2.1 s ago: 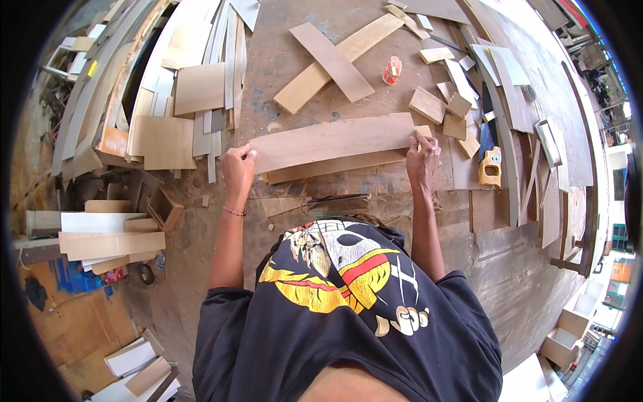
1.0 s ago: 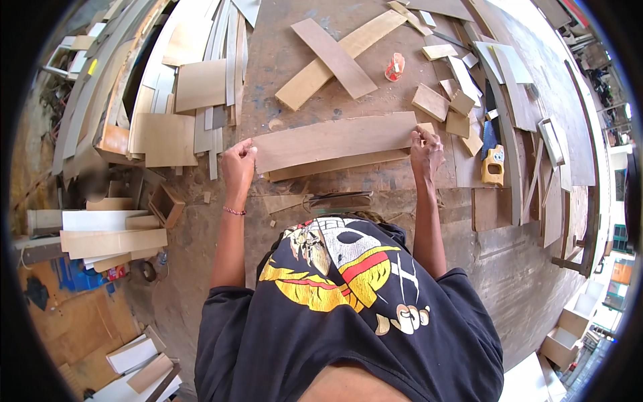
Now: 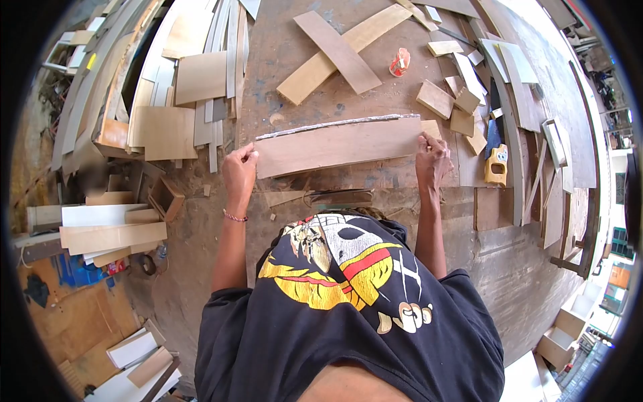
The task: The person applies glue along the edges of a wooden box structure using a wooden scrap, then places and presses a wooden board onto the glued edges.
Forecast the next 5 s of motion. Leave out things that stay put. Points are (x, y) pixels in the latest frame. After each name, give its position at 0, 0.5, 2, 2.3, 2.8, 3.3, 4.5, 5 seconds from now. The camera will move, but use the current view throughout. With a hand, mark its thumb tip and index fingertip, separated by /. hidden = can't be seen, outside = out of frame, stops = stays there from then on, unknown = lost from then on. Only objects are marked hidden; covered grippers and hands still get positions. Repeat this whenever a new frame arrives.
long thin plywood board: (338, 144) (340, 144) (369, 132) (361, 134) (356, 133) hidden (352, 136) (351, 136)
left hand: (255, 154)/(250, 143) (256, 153)/(251, 142) (316, 165)/(306, 101) (314, 168)/(300, 105) (314, 168)/(287, 112) (326, 156)/(301, 127) (326, 153)/(332, 153) (329, 156)/(333, 160)
right hand: (420, 138)/(423, 133) (422, 137)/(423, 133) (416, 153)/(416, 103) (398, 134)/(409, 105) (392, 136)/(401, 106) unknown

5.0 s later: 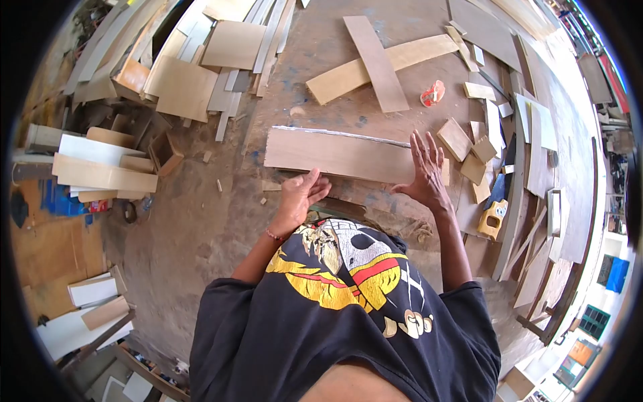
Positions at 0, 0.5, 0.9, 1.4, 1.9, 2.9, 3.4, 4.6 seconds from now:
long thin plywood board: (346, 157) (348, 157) (352, 158) (345, 158) (344, 159) (335, 160) (315, 159) (286, 156)
left hand: (315, 172)/(319, 176) (317, 166)/(326, 170) (317, 165)/(321, 166) (311, 165)/(313, 165) (309, 162)/(313, 163) (300, 166)/(305, 164) (302, 165)/(305, 165) (230, 158)/(233, 150)
right hand: (391, 192)/(412, 134) (396, 199)/(419, 142) (435, 136)/(450, 119) (431, 89)/(434, 88) (432, 89)/(437, 86) (406, 196)/(419, 133) (387, 200)/(388, 127) (268, 185)/(257, 121)

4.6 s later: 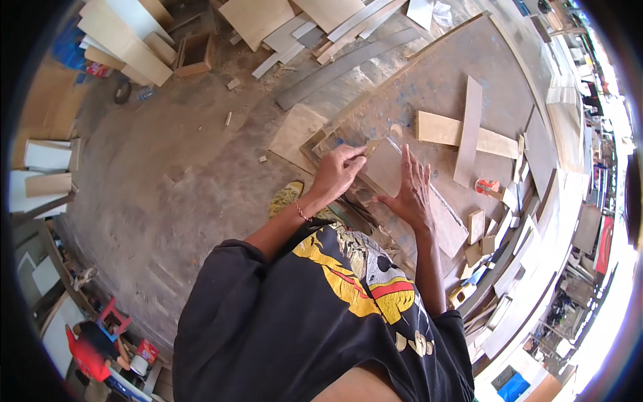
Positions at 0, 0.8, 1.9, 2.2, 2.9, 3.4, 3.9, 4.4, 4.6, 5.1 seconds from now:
long thin plywood board: (414, 195) (421, 194) (440, 221) (441, 223) (444, 225) (446, 226) (449, 225) (422, 202) (419, 198) (440, 178)
long narrow wooden box frame: hidden hidden hidden hidden hidden hidden hidden (417, 209) (412, 206) (427, 195)
left hand: (362, 158)/(364, 149) (370, 162)/(375, 153) (380, 203)/(439, 165) (384, 204)/(439, 161) (416, 237)/(472, 212) (425, 237)/(478, 209) (430, 235)/(479, 199) (354, 177)/(335, 140) (347, 168)/(325, 131) (358, 143)/(328, 103)
right hand: (374, 200)/(408, 147) (375, 188)/(415, 139) (398, 219)/(450, 180) (397, 218)/(448, 179) (439, 260)/(482, 233) (441, 256)/(484, 226) (442, 266)/(485, 231) (437, 252)/(477, 228) (439, 249)/(476, 226) (463, 242)/(475, 216)

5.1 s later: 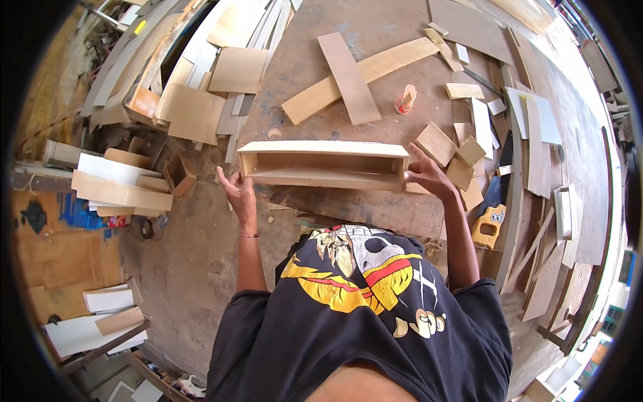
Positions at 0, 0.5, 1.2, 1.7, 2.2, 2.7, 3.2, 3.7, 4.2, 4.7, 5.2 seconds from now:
long thin plywood board: (323, 148) (295, 140) (288, 140) (282, 141) (276, 142) (275, 143) (278, 145) (274, 145) (280, 143) (267, 146) (273, 144)
long narrow wooden box frame: (323, 168) (296, 158) (289, 157) (282, 159) (275, 158) (273, 161) (276, 161) (272, 162) (280, 160) (267, 162) (273, 161)
left hand: (248, 175)/(220, 167) (220, 156)/(201, 146) (216, 136)/(216, 134) (212, 137)/(214, 137) (252, 134)/(246, 118) (251, 138)/(250, 123) (262, 125)/(256, 107) (266, 125)/(263, 107) (266, 137)/(256, 114) (254, 139)/(245, 117) (199, 146)/(198, 133)
right hand: (401, 177)/(410, 144) (384, 132)/(395, 119) (367, 129)/(375, 125) (363, 131)/(372, 124) (326, 136)/(338, 114) (325, 137)/(334, 120) (317, 123)/(324, 122) (312, 122)/(323, 131) (322, 131)/(336, 119) (340, 129)/(356, 110) (382, 145)/(371, 127)

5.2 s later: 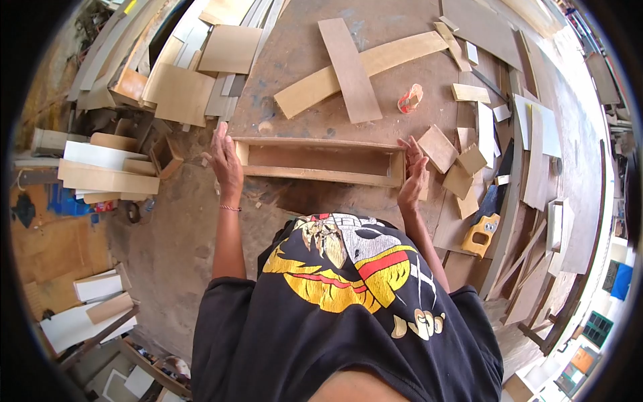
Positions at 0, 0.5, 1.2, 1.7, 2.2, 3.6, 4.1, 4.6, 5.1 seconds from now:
long thin plywood board: (320, 145) (324, 145) (335, 146) (326, 146) (321, 147) (319, 145) (320, 145) (320, 144) (314, 145)
long narrow wooden box frame: (320, 163) (323, 162) (334, 164) (325, 162) (316, 165) (319, 162) (318, 164) (318, 163) (313, 162)
left hand: (226, 138)/(222, 123) (237, 144)/(223, 131) (371, 190)/(373, 174) (368, 186)/(372, 171) (362, 188)/(361, 188) (235, 147)/(208, 150) (247, 162)/(246, 161) (246, 157)/(244, 164) (273, 175)/(280, 179)
right hand: (428, 158)/(411, 137) (426, 163)/(424, 149) (390, 199)/(405, 179) (406, 192)/(404, 177) (394, 163)/(402, 168) (394, 168)/(396, 169) (394, 169)/(394, 178) (391, 171)/(404, 168) (372, 152)/(377, 125)

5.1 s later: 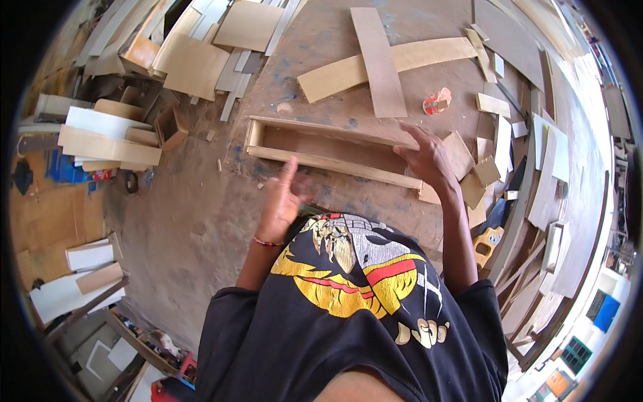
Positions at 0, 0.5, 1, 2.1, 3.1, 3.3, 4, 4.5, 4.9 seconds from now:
long thin plywood board: (337, 134) (332, 133) (334, 134) (325, 134) (337, 136) (339, 137) (338, 135) (353, 139) (370, 142)
long narrow wooden box frame: (334, 152) (331, 152) (332, 153) (320, 152) (332, 154) (334, 154) (334, 153) (349, 156) (368, 162)
left hand: (290, 160)/(296, 165) (322, 153)/(330, 158) (322, 152)/(330, 155) (319, 153)/(323, 156) (318, 153)/(325, 158) (317, 154)/(324, 158) (318, 153)/(324, 156) (319, 165)/(324, 171) (399, 186)/(410, 164)
right hand: (397, 150)/(406, 123) (364, 148)/(352, 132) (363, 147)/(348, 133) (346, 175)/(339, 159) (393, 196)/(387, 168) (400, 192)/(395, 173) (402, 182)/(395, 172) (420, 180)/(428, 165) (409, 196)/(423, 182)

